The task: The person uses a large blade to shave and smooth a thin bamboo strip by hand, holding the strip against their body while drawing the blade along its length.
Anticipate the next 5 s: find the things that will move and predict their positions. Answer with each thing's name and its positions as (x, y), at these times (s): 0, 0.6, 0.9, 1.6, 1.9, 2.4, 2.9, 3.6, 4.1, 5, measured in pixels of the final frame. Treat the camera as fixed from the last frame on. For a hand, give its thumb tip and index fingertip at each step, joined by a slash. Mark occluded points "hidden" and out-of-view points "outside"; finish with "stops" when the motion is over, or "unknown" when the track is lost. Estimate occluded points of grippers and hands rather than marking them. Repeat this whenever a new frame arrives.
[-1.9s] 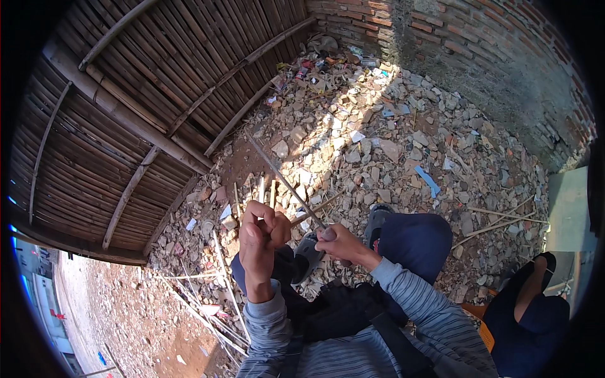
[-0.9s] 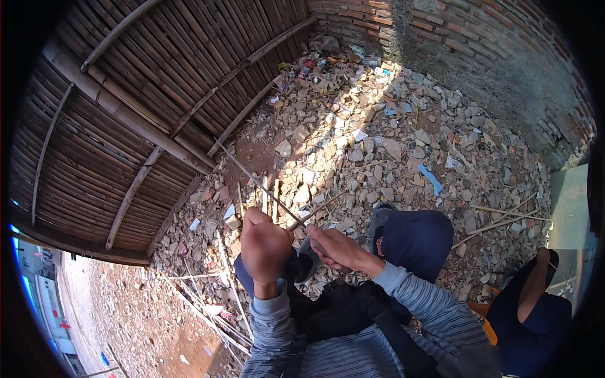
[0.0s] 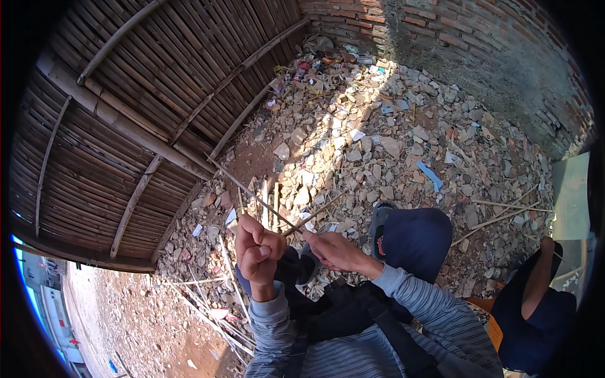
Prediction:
machete with wooden handle: (262, 202) (292, 194) (274, 200) (312, 193) (290, 197) (277, 199) (293, 200) (265, 204) (273, 198) (290, 198)
long thin bamboo strip: (310, 217) (310, 216) (305, 217) (307, 218) (306, 217) (305, 215) (305, 213) (297, 215) stops
left hand: (264, 248)/(255, 236) (265, 249)/(256, 239) (258, 248)/(250, 236) (259, 250)/(252, 238) (258, 238)/(249, 230) (255, 236)/(244, 234) (252, 235)/(241, 234) (242, 234)/(231, 231) (244, 232)/(233, 229) (237, 227)/(228, 226)
right hand: (311, 230)/(329, 256) (323, 221)/(336, 248) (315, 226)/(330, 253) (330, 219)/(341, 242) (313, 246)/(329, 253) (309, 256)/(322, 259) (318, 249)/(327, 253) (309, 249)/(318, 253) (312, 247)/(321, 250) (317, 244)/(321, 245)

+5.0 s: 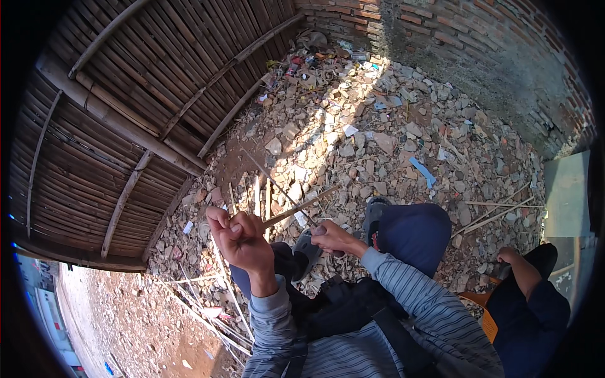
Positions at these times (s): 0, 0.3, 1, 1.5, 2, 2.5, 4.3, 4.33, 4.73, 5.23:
machete with wooden handle: (285, 194) (316, 193) (309, 162) (368, 92) (339, 83) (292, 115) (283, 154) (285, 153) (291, 141) (305, 135)
long thin bamboo strip: (296, 209) (297, 212) (298, 207) (325, 162) (328, 141) (328, 114) (328, 133) (328, 134) (333, 132) (336, 131)
left hand: (234, 224)/(224, 223) (235, 230)/(226, 229) (186, 285)/(174, 284) (223, 278)/(228, 256) (315, 179)/(308, 182) (318, 168)/(327, 174) (317, 177)/(319, 188) (317, 176)/(319, 187) (319, 178)/(320, 189) (323, 182)/(321, 189)
right hand: (313, 240)/(317, 241) (325, 232)/(328, 235) (313, 207)/(312, 214) (339, 143)/(340, 148) (333, 129)/(339, 137) (341, 148)/(350, 140) (327, 164)/(349, 165) (328, 162)/(349, 163) (335, 157)/(353, 157) (349, 151)/(364, 152)

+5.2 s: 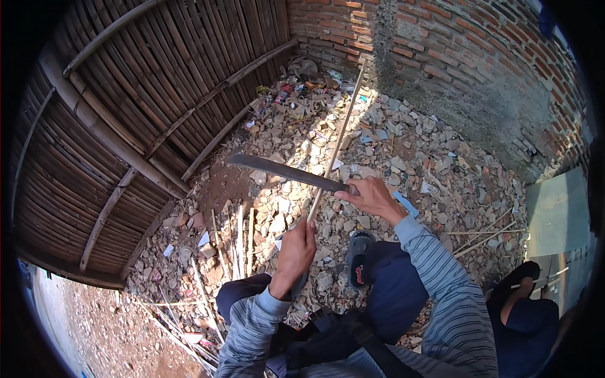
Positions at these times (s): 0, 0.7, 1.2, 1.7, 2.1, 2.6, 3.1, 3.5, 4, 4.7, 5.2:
machete with wooden handle: (295, 174) (292, 171) (289, 178) (290, 176) (264, 204) (265, 194) (268, 192) (266, 200) (274, 188) (260, 203) (260, 212)
long thin bamboo strip: (327, 173) (325, 173) (324, 181) (321, 183) (319, 181) (317, 166) (319, 167) (321, 167) (322, 169) (315, 165) (315, 167)
left hand: (312, 224)/(310, 230) (313, 219)/(306, 218) (311, 221)/(300, 225) (303, 223)/(296, 222) (315, 230)/(311, 230) (312, 227)/(302, 235) stops
right hand: (338, 193)/(352, 192) (333, 194)/(348, 193) (330, 199)/(344, 200) (329, 199)/(344, 199) (311, 223)/(332, 220) (311, 215)/(329, 210) (315, 213)/(330, 206) (315, 214)/(334, 207) (321, 204)/(336, 200) (311, 217)/(329, 210) (311, 221)/(329, 211)

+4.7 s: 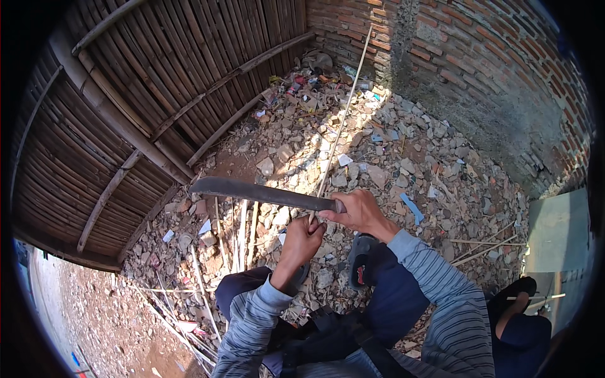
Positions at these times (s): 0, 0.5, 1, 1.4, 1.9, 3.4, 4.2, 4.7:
machete with wooden handle: (270, 196) (269, 205) (277, 193) (309, 159) (298, 160) (324, 134) (298, 162) (303, 160)
long thin bamboo strip: (330, 161) (330, 163) (330, 163) (343, 171) (336, 154) (342, 168) (331, 173) (340, 179)
left hand: (326, 224)/(308, 234) (324, 222)/(309, 233) (319, 223)/(310, 229) (327, 230)/(317, 234) (326, 226)/(313, 235) (320, 233)/(312, 241) (307, 253)/(301, 259) (314, 268)/(303, 275)
right hand: (322, 215)/(340, 208) (322, 218)/(340, 209) (326, 212)/(342, 204) (344, 191)/(355, 194) (339, 191)/(352, 191) (355, 174)/(362, 172) (339, 193)/(351, 193) (345, 192)/(352, 188)

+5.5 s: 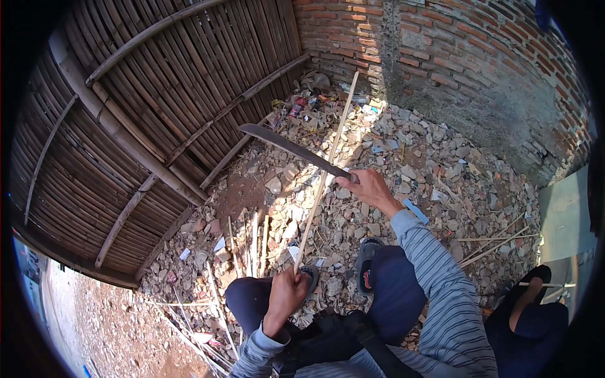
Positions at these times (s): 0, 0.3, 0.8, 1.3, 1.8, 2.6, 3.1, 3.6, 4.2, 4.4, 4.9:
machete with wooden handle: (302, 153) (282, 183) (282, 193) (290, 180) (304, 162) (268, 216) (313, 137) (337, 137) (313, 144) (284, 186) (279, 193)
long thin bamboo strip: (321, 185) (321, 179) (323, 187) (327, 194) (326, 198) (314, 188) (330, 183) (340, 184) (333, 174) (326, 163) (320, 174)
left hand: (305, 273)/(295, 282) (306, 273)/(295, 280) (304, 280)/(292, 287) (302, 288)/(293, 294) (296, 302)/(283, 309) (314, 265)/(294, 272) (303, 251)/(306, 272) (316, 250)/(318, 265) (321, 217)/(316, 233) (318, 214)/(317, 229) (326, 229)/(310, 240)
right hand: (336, 184)/(351, 189) (329, 201)/(343, 197) (329, 203)/(344, 198) (335, 193)/(352, 190) (341, 187)/(359, 188) (315, 226)/(335, 217) (332, 186)/(344, 193) (339, 186)/(335, 188) (343, 187)/(352, 185) (334, 205)/(338, 196) (332, 208)/(337, 207)

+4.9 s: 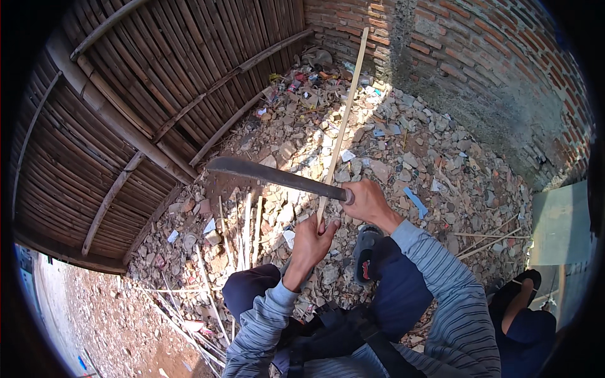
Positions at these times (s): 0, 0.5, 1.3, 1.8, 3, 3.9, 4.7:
machete with wooden handle: (285, 179) (299, 161) (326, 126) (289, 175) (289, 163) (280, 184) (289, 172)
long thin bamboo strip: (334, 161) (338, 159) (350, 159) (340, 147) (336, 166) (336, 169) (330, 163)
left hand: (337, 222)/(318, 234) (336, 225)/(317, 238) (336, 228)/(317, 239) (328, 220)/(314, 234) (318, 217)/(314, 222) (318, 218)/(314, 226) (319, 212)/(315, 222)
right hand: (343, 199)/(348, 198) (351, 189)/(356, 188) (363, 173)/(367, 170) (354, 190)/(354, 183) (343, 196)/(346, 196) (343, 201)/(345, 200) (334, 197)/(349, 193)

